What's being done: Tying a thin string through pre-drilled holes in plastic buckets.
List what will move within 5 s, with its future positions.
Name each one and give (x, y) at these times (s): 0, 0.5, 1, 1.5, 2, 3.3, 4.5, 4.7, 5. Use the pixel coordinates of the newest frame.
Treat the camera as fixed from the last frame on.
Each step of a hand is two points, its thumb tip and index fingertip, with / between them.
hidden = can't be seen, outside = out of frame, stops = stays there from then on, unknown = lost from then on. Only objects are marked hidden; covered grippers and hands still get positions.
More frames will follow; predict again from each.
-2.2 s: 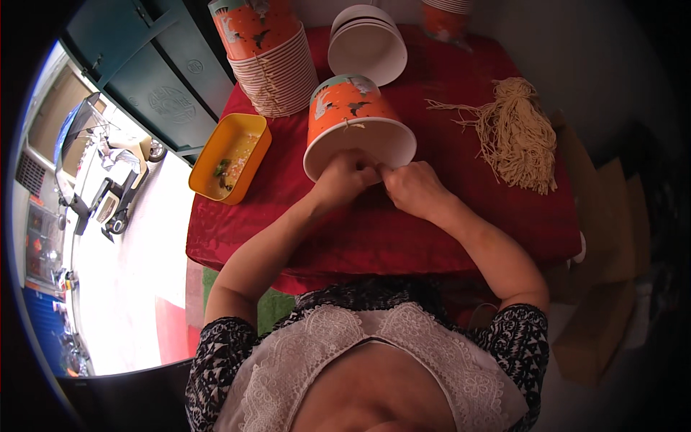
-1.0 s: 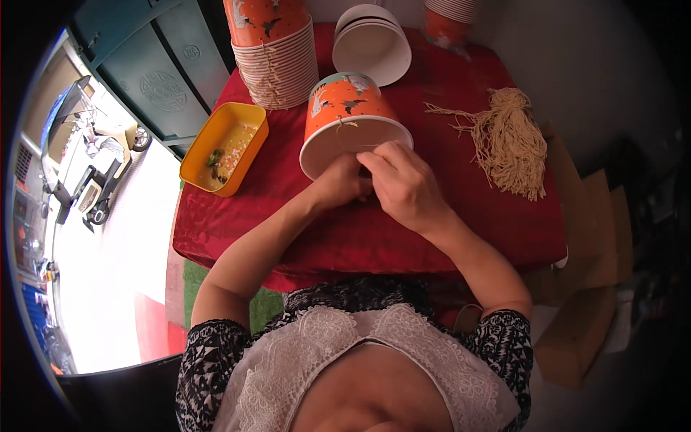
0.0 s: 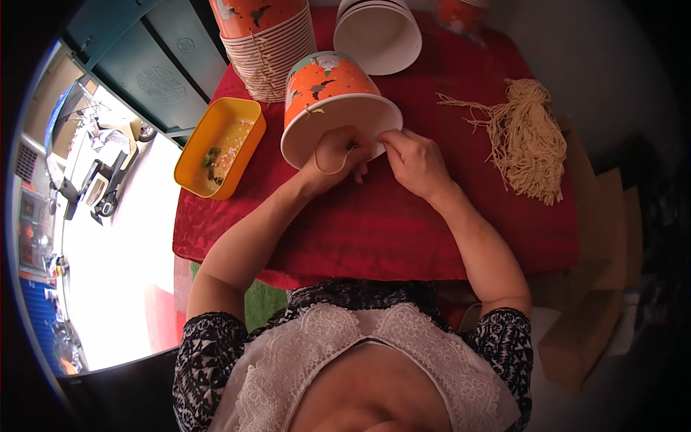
thin beige string: (324, 172) (327, 176) (328, 161) (327, 164) (339, 181) (332, 185) (332, 167) (326, 161) (324, 157)
left hand: (369, 151)/(366, 153) (372, 153)/(368, 154) (373, 149)/(369, 152) (373, 151)/(369, 151) (371, 150)/(374, 137) (366, 152)/(365, 144) (351, 141)/(347, 143) (361, 142)/(358, 150) (365, 137)/(362, 150)
right hand: (388, 143)/(384, 138) (380, 149)/(380, 144) (382, 152)/(383, 152) (380, 145)/(380, 141) (385, 145)/(380, 135) (382, 152)/(379, 147) (381, 160)/(382, 161) (384, 156)/(383, 157) (386, 157)/(380, 154)

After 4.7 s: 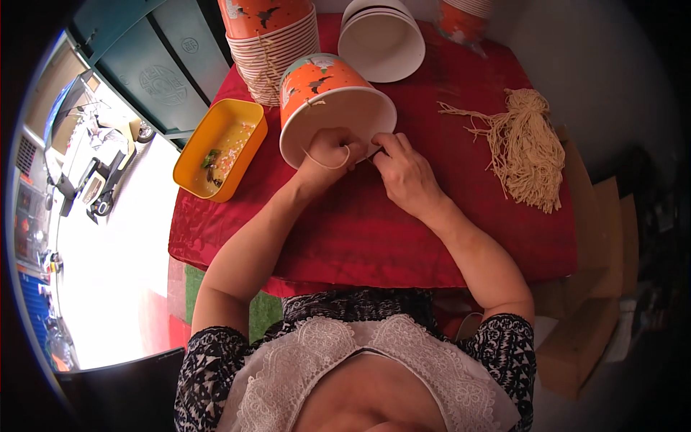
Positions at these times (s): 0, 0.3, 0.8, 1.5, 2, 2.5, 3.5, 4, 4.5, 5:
thin beige string: (327, 166) (325, 162) (338, 175) (351, 160) (349, 159) (355, 154) (357, 155) (355, 154) (347, 156) (343, 151)
left hand: (362, 148)/(359, 155) (366, 143)/(364, 156) (367, 158)/(364, 155) (366, 160)/(366, 156) (365, 160)/(363, 158) (368, 153)/(369, 154) (376, 151)/(372, 156) (372, 146)/(371, 154) (366, 163)/(363, 160) (364, 163)/(363, 160)
right hand: (386, 163)/(384, 163) (387, 163)/(381, 160) (383, 159)/(380, 157) (383, 162)/(378, 148) (381, 154)/(388, 156) (390, 146)/(398, 150) (382, 160)/(384, 154) (380, 156)/(384, 155) (377, 157)/(382, 156) (376, 156)/(378, 156)

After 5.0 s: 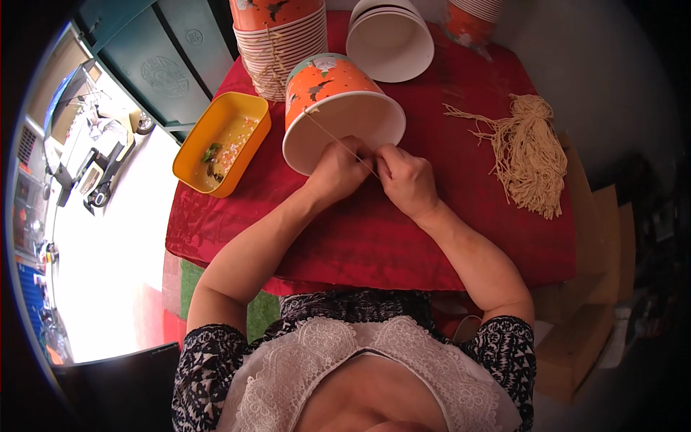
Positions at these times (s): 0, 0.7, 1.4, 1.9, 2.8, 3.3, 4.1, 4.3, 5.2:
orange crane-print bucket: (341, 109) (340, 109) (345, 108) (345, 107) (335, 111) (336, 111) (375, 78) (359, 104) (142, 61)
thin beige string: (348, 149) (349, 154) (351, 156) (349, 155) (342, 151) (343, 157) (367, 134) (361, 184) hidden
left hand: (369, 163)/(368, 159) (369, 162)/(367, 160) (371, 168)/(368, 163) (372, 167)/(369, 164) (365, 155)/(359, 157) (364, 150)/(358, 155) (302, 166)/(293, 158) (319, 168)/(278, 103) (142, 89)/(110, 95)
right hand: (381, 156)/(384, 156) (381, 161)/(379, 159) (381, 160)/(380, 161) (381, 159)/(381, 160) (388, 163)/(381, 158) (385, 163)/(383, 160) (423, 123)/(412, 136) (417, 130)/(409, 125) (408, 136)/(403, 114)

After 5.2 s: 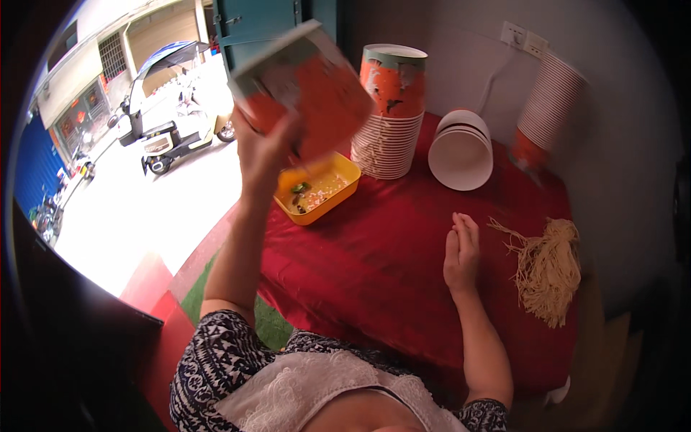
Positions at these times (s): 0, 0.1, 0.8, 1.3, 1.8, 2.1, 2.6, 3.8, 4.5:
orange crane-print bucket: (302, 95) (280, 62) (357, 18) (397, 40) (402, 55) (403, 60) (401, 68) (398, 75) (396, 81)
thin beige string: hidden hidden (347, 70) (382, 74) (389, 95) (387, 104) (384, 111) hidden hidden
left hand: (299, 116)/(263, 100) (283, 69)/(237, 65) (357, 19)/(317, 23) (399, 46)/(355, 31) (407, 66)/(354, 40) (406, 72)/(357, 43) (405, 81)/(360, 51) (396, 87)/(358, 57) (429, 51)/(416, 57)
right hand: (454, 232)/(455, 215) (450, 231)/(450, 216) (433, 242)/(440, 225) (430, 245)/(436, 226) (429, 247)/(435, 230) (429, 247)/(432, 231) (428, 248)/(431, 235) stops

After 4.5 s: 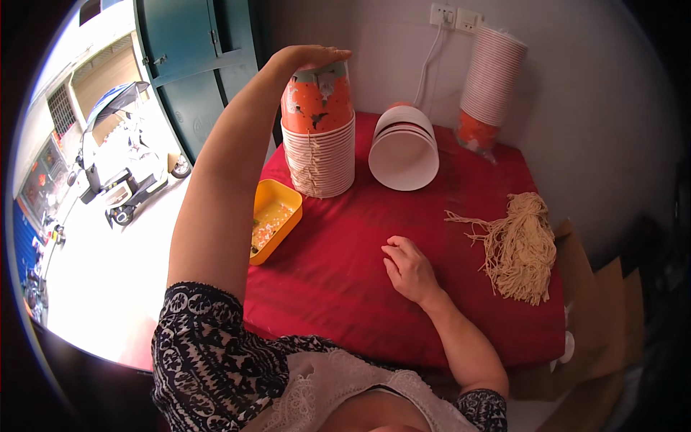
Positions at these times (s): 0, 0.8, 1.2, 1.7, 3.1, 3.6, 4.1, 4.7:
orange crane-print bucket: (404, 160) (404, 160) (404, 160) (404, 160) (406, 161) (411, 174) (396, 194) (389, 211)
left hand: (352, 53)/(342, 61) (331, 56)/(344, 52) (320, 52)/(335, 50) (324, 44)/(312, 53) (378, 169)/(371, 167) (379, 174)/(377, 160) (354, 165)/(358, 162) (337, 152)/(333, 146)
right hand: (388, 260)/(386, 248) (377, 263)/(379, 256) (371, 264)/(373, 260) (389, 250)/(391, 243) (435, 171)/(444, 172) (446, 189)/(447, 177) (495, 220)/(490, 219) (492, 249)/(492, 250)

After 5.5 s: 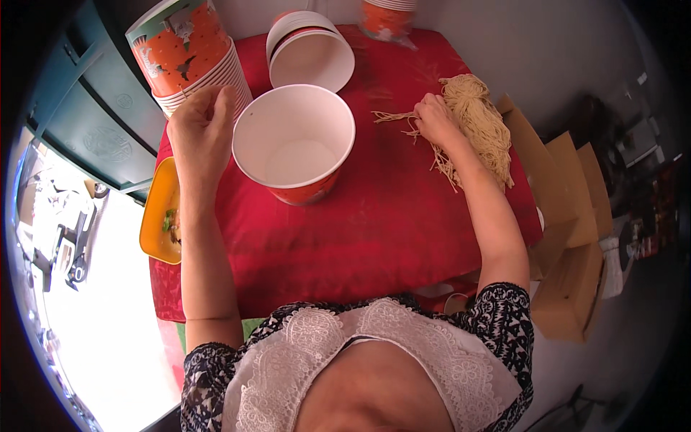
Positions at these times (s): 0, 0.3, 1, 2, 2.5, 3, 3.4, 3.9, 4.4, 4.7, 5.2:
thin beige string: hidden (389, 118) (344, 166) (363, 167) (360, 162) (361, 167) (362, 172) (353, 216) (374, 219) stops
left hand: (227, 92)/(228, 93) (243, 93)/(244, 98) (331, 178)/(334, 165) (297, 117)/(295, 135) (299, 116)/(297, 134) (304, 119)/(299, 137) (335, 177)/(341, 155) (335, 179)/(339, 176) (323, 150)/(323, 144) (321, 146)/(319, 141) (321, 144)/(318, 139)
right hand: (420, 119)/(419, 114) (394, 121)/(400, 123) (355, 176)/(348, 177) (372, 170)/(374, 176) (368, 165)/(370, 170) unknown

